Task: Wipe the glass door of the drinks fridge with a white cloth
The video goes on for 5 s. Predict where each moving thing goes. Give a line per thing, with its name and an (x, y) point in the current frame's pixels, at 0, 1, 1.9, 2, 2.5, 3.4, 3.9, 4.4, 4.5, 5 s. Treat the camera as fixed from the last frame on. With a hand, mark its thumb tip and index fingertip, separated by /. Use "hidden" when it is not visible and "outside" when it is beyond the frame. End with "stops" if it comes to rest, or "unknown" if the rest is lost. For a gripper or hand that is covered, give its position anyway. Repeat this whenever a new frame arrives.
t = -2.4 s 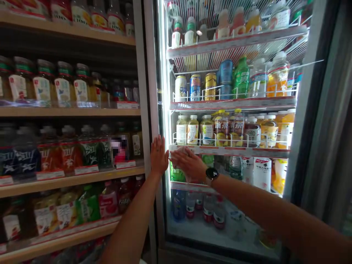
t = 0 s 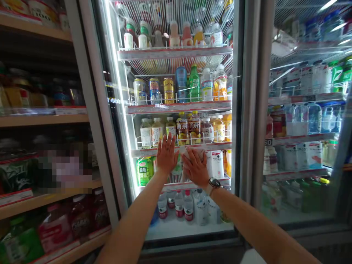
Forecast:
white cloth: (193, 160) (214, 156) (228, 149) (229, 159) (222, 169) (193, 171) (168, 141) (145, 135) (142, 124) (154, 174)
left hand: (178, 150)/(175, 136) (178, 150)/(175, 136) (180, 150)/(176, 136) (179, 150)/(176, 136) (179, 149)/(175, 136) (178, 152)/(174, 137) (135, 153)/(122, 140) (135, 155)/(123, 142) stops
right hand: (183, 167)/(181, 154) (205, 159)/(205, 146) (218, 151)/(221, 138) (220, 160)/(222, 147) (213, 171)/(211, 159) (189, 176)/(181, 168) (157, 153)/(153, 139) (141, 147)/(130, 137) (135, 136)/(126, 124) (150, 185)/(138, 180)

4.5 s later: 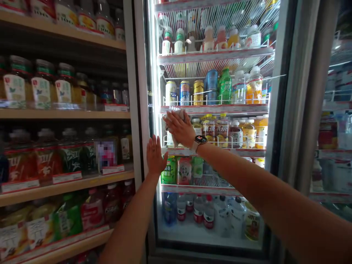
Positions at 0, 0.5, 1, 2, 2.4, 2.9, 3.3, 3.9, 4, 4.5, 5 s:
white cloth: (177, 122) (182, 171) (203, 139) (214, 187) (222, 135) (222, 171) (223, 188) (220, 150) (219, 162) (217, 180) (216, 159)
left hand: (168, 151)/(158, 137) (167, 152)/(158, 138) (167, 151)/(159, 138) (203, 158)/(198, 143) (203, 159)/(197, 143) (207, 168)/(198, 145) (202, 161)/(199, 145) unknown
right hand: (170, 132)/(163, 120) (179, 182)/(168, 175) (197, 147)/(190, 137) (211, 190)/(201, 182) (209, 142)/(211, 126) (208, 179)/(208, 166) (210, 197)/(208, 182) (209, 156)/(209, 142) (208, 167)/(207, 154) (210, 186)/(203, 176) (205, 164)/(203, 150)

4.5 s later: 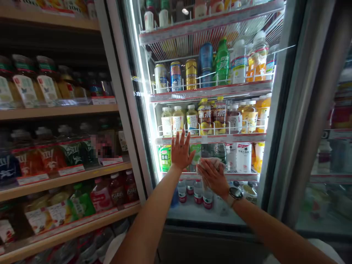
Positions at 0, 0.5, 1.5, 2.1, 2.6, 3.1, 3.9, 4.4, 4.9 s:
white cloth: (211, 168) (208, 147) (178, 133) (180, 158) (179, 141) (197, 165) (190, 156) (153, 134) (153, 134)
left hand: (196, 150)/(189, 134) (196, 150)/(190, 134) (166, 144)/(156, 129) (164, 143)/(157, 130) (163, 143)/(157, 130) (163, 143)/(156, 130) (164, 157)/(157, 144) (152, 142)/(142, 128) (165, 134)/(158, 123)
right hand: (203, 173)/(196, 164) (197, 152)/(195, 139) (169, 144)/(163, 130) (177, 165)/(165, 159) (172, 152)/(164, 141) (197, 171)/(185, 167) (186, 165)/(177, 155) (148, 144)/(139, 128) (177, 141)/(171, 126)

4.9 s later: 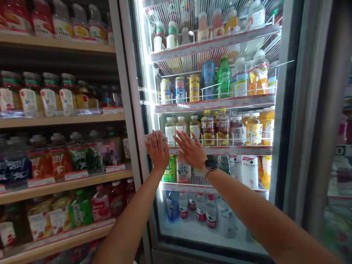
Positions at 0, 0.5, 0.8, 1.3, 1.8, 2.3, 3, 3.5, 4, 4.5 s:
white cloth: (156, 143) (163, 148) (164, 124) (172, 169) (196, 124) (202, 177) (207, 145) (205, 172) (233, 136) (226, 183)
left hand: (168, 144)/(161, 132) (170, 155)/(172, 143) (173, 128)/(171, 116) (181, 176)/(181, 164) (209, 130)/(208, 114) (207, 187)/(218, 180) (217, 155)/(221, 141) (210, 181)/(220, 175) (240, 146)/(252, 132) (228, 191)/(241, 185)
right hand: (179, 151)/(174, 136) (180, 150)/(175, 136) (181, 151)/(177, 136) (222, 156)/(223, 141) (222, 155)/(221, 139) (222, 155)/(221, 139) (222, 155)/(219, 142) (250, 154)/(254, 138) (251, 155)/(258, 139) (252, 155)/(257, 138)

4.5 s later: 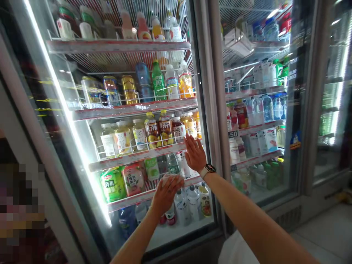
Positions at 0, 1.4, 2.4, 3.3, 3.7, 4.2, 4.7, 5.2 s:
white cloth: (171, 183) (150, 119) (134, 128) (144, 180) (112, 137) (127, 182) (70, 155) (96, 205)
left hand: (174, 190)/(182, 180) (164, 126)/(163, 110) (149, 134)/(149, 118) (149, 187)/(158, 177) (128, 140)/(122, 124) (139, 187)/(138, 177) (86, 152)/(71, 138) (112, 201)/(99, 194)

